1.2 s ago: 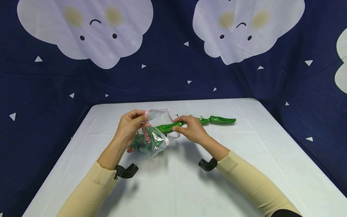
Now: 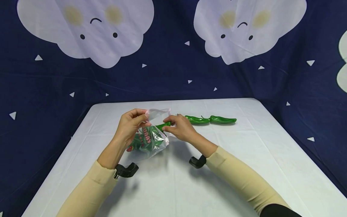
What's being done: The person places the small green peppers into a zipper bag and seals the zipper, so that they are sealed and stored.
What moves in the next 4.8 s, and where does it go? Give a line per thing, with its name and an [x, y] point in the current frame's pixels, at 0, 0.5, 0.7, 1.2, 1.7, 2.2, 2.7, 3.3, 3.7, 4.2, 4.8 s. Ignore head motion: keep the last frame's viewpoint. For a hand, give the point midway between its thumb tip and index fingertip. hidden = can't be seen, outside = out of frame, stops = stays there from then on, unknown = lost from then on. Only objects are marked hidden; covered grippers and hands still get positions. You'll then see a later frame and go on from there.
small green pepper: [158, 129] [151, 133] [151, 133] hidden hidden hidden hidden hidden hidden hidden hidden
left hand: [149, 114] [148, 113] [147, 113] [145, 112] [142, 110] stops
right hand: [163, 125] [160, 126] [161, 125] [175, 118] [191, 117] [205, 116] [216, 115] [225, 116] [228, 117] [230, 120] [230, 121]

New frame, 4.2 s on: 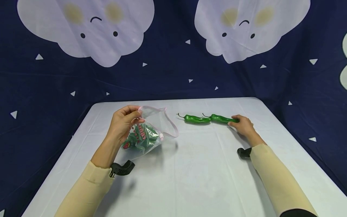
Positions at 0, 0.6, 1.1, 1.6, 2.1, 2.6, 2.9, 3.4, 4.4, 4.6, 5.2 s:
small green pepper: [223, 119] [224, 119] [225, 118] [224, 117] [218, 119] [212, 122] [208, 124] [192, 129] [168, 129] [164, 129] [155, 129]
right hand: [231, 120] [231, 121] [232, 119] [233, 118] [228, 118] [221, 120] [216, 122] [202, 124] [177, 124] [174, 125] [163, 125]

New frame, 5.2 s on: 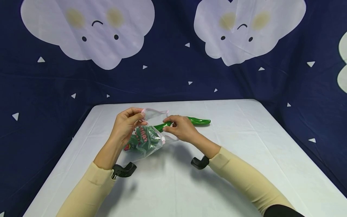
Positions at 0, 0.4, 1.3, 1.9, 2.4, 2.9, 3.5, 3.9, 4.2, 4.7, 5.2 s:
small green pepper: [157, 128] [153, 130] [149, 136] stops
right hand: [163, 126] [158, 126] [162, 124] [179, 117] [190, 115] [199, 115] [206, 116] [205, 118] [205, 119] stops

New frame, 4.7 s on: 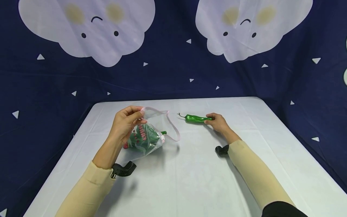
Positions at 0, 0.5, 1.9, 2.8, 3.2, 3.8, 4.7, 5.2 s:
small green pepper: [198, 119] [199, 120] [204, 122] [198, 128] [192, 128] [175, 129] [161, 130] [155, 130]
right hand: [206, 118] [206, 119] [214, 120] [211, 125] [204, 125] [186, 125] [168, 126] [161, 125]

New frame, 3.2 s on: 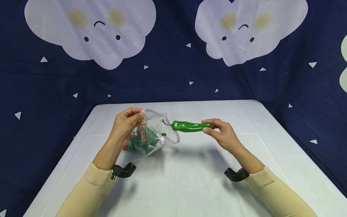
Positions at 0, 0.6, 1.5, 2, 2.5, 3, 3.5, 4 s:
small green pepper: [190, 127] [175, 128] [161, 129] [155, 129] [152, 130] stops
right hand: [203, 126] [186, 126] [167, 127] [161, 126] [157, 126] [163, 123] [175, 122] [182, 124]

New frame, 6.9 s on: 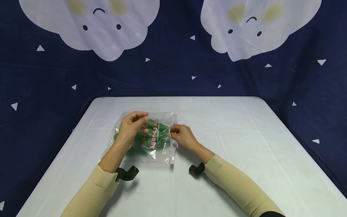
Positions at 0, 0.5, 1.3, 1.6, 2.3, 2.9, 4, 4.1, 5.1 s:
left hand: [148, 117] [145, 122] [161, 164] [166, 170] [172, 167] [172, 164] [171, 165] [170, 165] [171, 168]
right hand: [169, 133] [178, 131] [181, 144] [180, 151] [174, 160] [173, 161] [173, 148] [173, 145] [175, 124]

